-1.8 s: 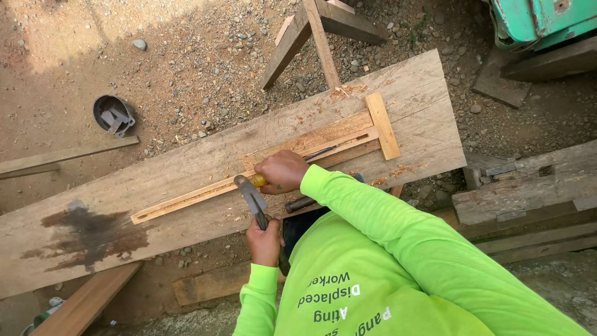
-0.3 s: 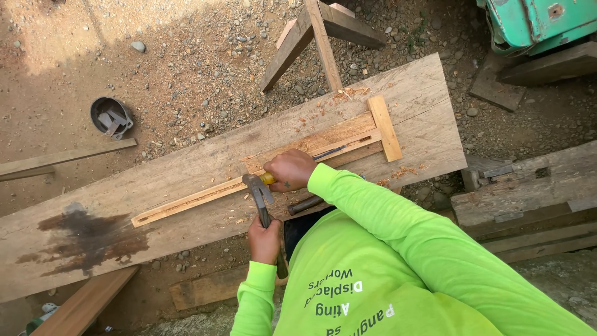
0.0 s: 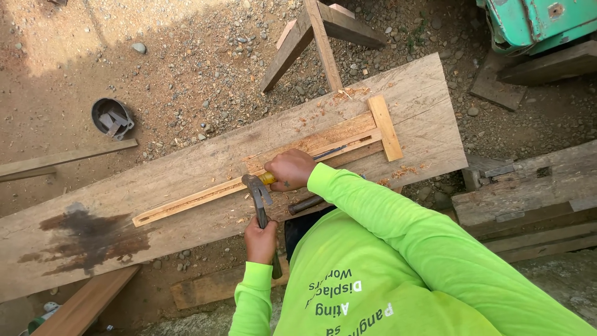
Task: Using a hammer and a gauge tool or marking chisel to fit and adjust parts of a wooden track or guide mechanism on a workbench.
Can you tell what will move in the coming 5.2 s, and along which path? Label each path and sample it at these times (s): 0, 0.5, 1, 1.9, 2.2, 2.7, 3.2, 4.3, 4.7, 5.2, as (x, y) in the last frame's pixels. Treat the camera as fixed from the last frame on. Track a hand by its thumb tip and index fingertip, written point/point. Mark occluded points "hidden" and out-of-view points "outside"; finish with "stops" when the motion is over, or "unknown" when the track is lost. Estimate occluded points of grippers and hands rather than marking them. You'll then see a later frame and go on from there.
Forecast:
claw hammer with dark handle: (260, 211) (249, 218) (263, 209) (253, 218) (262, 210) (265, 207) (265, 212) (270, 235) (254, 241) (241, 238)
yellow-handled chisel: (298, 165) (299, 166) (303, 163) (307, 168) (306, 166) (308, 163) (391, 134) (383, 113) (291, 189) (287, 181)
left hand: (277, 223)/(275, 225) (268, 222)/(266, 225) (280, 221)/(276, 224) (272, 225)/(271, 227) (279, 217)/(276, 221) (280, 218)/(278, 220) (280, 223)/(277, 225) (282, 247)/(280, 248) (270, 253)/(266, 259) (255, 249)/(253, 252)
right hand: (275, 190)/(278, 177) (275, 188)/(279, 175) (280, 185)/(284, 173) (284, 192)/(288, 178) (284, 188)/(287, 176) (286, 184)/(290, 170) (361, 147)/(358, 133) (346, 122)/(348, 111) (272, 218)/(271, 202) (266, 207)/(264, 194)

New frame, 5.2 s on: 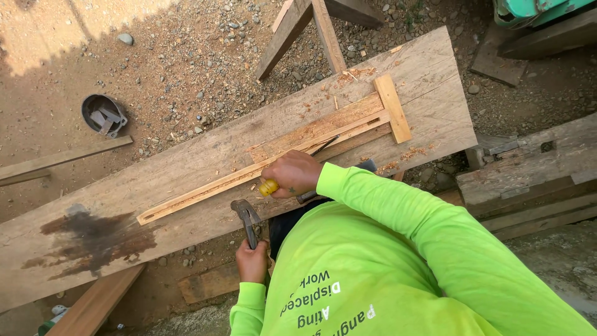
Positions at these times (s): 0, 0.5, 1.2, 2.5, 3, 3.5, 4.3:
claw hammer with dark handle: (249, 230) (257, 224) (257, 225) (262, 211) (267, 201) (272, 197) (271, 197)
yellow-handled chisel: (295, 168) (298, 163) (308, 159) (304, 153) stops
left hand: (265, 240)/(263, 243) (272, 236)/(269, 239) (278, 230)/(274, 233) (286, 211)/(284, 218) (290, 210)/(287, 214) (292, 208)/(290, 211) (290, 208)/(291, 209)
right hand: (275, 196)/(272, 183) (279, 191)/(278, 177) (285, 184)/(287, 169) (278, 181)/(280, 167) (280, 177)/(283, 165) stops

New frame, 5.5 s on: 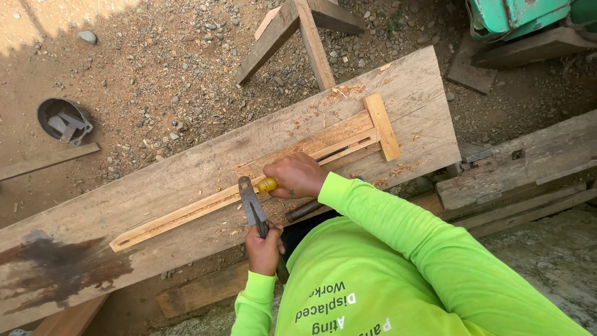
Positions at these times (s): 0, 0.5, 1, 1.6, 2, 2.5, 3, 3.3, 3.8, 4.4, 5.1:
claw hammer with dark handle: (257, 217) (260, 210) (266, 215) (275, 220) (257, 259) (257, 277) (240, 269) (234, 258) (251, 260) (313, 282) (253, 259)
yellow-handled chisel: (300, 169) (299, 168) (305, 170) (320, 174) (315, 223) (284, 218) (270, 211) (262, 207) (260, 197) (273, 216) (257, 215)
left hand: (276, 226)/(272, 230) (274, 222)/(274, 222) (281, 227)/(282, 230) (292, 235)/(290, 236) (276, 266)/(275, 268) (274, 283)/(274, 285) (257, 279)/(256, 281) (255, 267)/(251, 272) (271, 259)/(271, 265) (328, 279)/(328, 280) (275, 265)/(271, 267)
right hand: (273, 194)/(278, 179) (274, 192)/(278, 177) (277, 193)/(282, 178) (293, 203)/(294, 189) (301, 259)/(299, 244) (269, 257)/(267, 239) (253, 242)/(250, 227) (243, 234)/(243, 222) (250, 209)/(240, 206) (259, 246)/(255, 233) (248, 233)/(243, 221)

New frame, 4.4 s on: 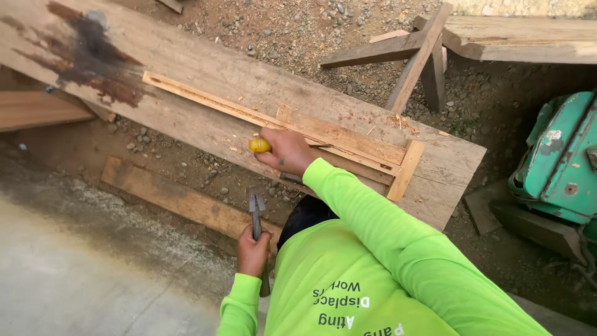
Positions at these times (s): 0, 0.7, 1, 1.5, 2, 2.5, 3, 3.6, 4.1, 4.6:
claw hammer with dark handle: (257, 224) (239, 162) (235, 162) (234, 166) (237, 166) (244, 163) (236, 163) (250, 162) stops
yellow-handled chisel: (287, 146) (282, 131) (272, 134) (275, 136) (277, 140) (280, 143) (279, 138) (287, 140) (292, 141) (295, 137)
left hand: (269, 232)/(267, 232) (249, 182)/(245, 181) (247, 179)/(242, 176) (245, 185)/(239, 184) (247, 185)/(241, 180) (250, 184)/(246, 181) (247, 178)/(243, 176) (254, 182)/(250, 180) (256, 182)/(251, 178) (262, 174)/(259, 172)
right hand: (257, 155)/(264, 144) (263, 136)/(267, 126) (256, 137)/(256, 131) (264, 140)/(262, 140) (266, 145)/(262, 145) (270, 148)/(267, 150) (266, 144)/(266, 145) (271, 143)/(274, 144) (276, 143)/(279, 146) (278, 139)/(281, 142)

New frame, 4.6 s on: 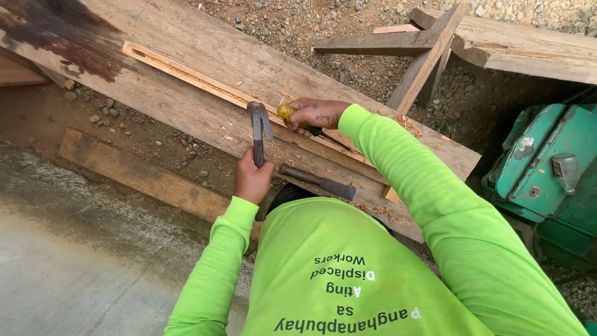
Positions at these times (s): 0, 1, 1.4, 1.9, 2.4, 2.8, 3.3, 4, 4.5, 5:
claw hammer with dark handle: (258, 143) (255, 155) (239, 155) (242, 165) (262, 147) (255, 147) (257, 145) (261, 145) stops
yellow-handled chisel: (309, 125) (350, 121) (310, 130) (312, 120) (305, 127) (304, 128) (305, 126) (307, 127) (308, 126) (316, 125)
left hand: (269, 161)/(265, 159) (261, 174)/(258, 172) (250, 169)/(248, 169) (253, 182)/(250, 180) (269, 169)/(263, 167) (262, 170)/(257, 166) (262, 167)/(258, 164) (266, 168)/(258, 168) (266, 166)/(258, 166) (272, 160)/(269, 159)
right hand: (291, 125)/(293, 128) (325, 116)/(327, 114) (288, 136)/(284, 131) (293, 123)/(294, 119) (287, 134)/(283, 133) (287, 133)/(283, 133) (286, 131)/(282, 131) (285, 131)/(285, 132) (286, 128)/(286, 131) (294, 127)/(293, 128)

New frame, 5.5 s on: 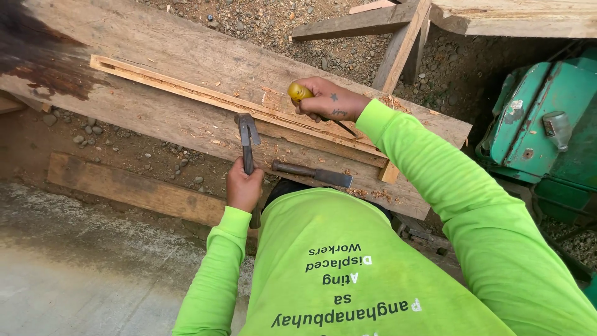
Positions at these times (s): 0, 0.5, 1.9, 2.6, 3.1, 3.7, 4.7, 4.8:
claw hammer with dark handle: (247, 152) (245, 150) (244, 164) (246, 150) (241, 149) (235, 148) (242, 141) (241, 143)
yellow-handled chisel: (320, 108) (307, 112) (320, 136) (312, 132) stops
left hand: (260, 169)/(257, 168) (258, 168)/(255, 166) (256, 184)/(253, 180) (255, 172)/(252, 168) (250, 171)/(248, 168) (249, 165)/(246, 161) (251, 162)/(250, 157) (253, 162)/(251, 157)
right hand: (298, 109)/(297, 107) (286, 117)/(286, 114) (286, 140)/(296, 124) (280, 137)/(292, 123) (277, 136)/(289, 122) (277, 131)/(290, 118) (281, 128)/(291, 114) (280, 126)/(291, 114)

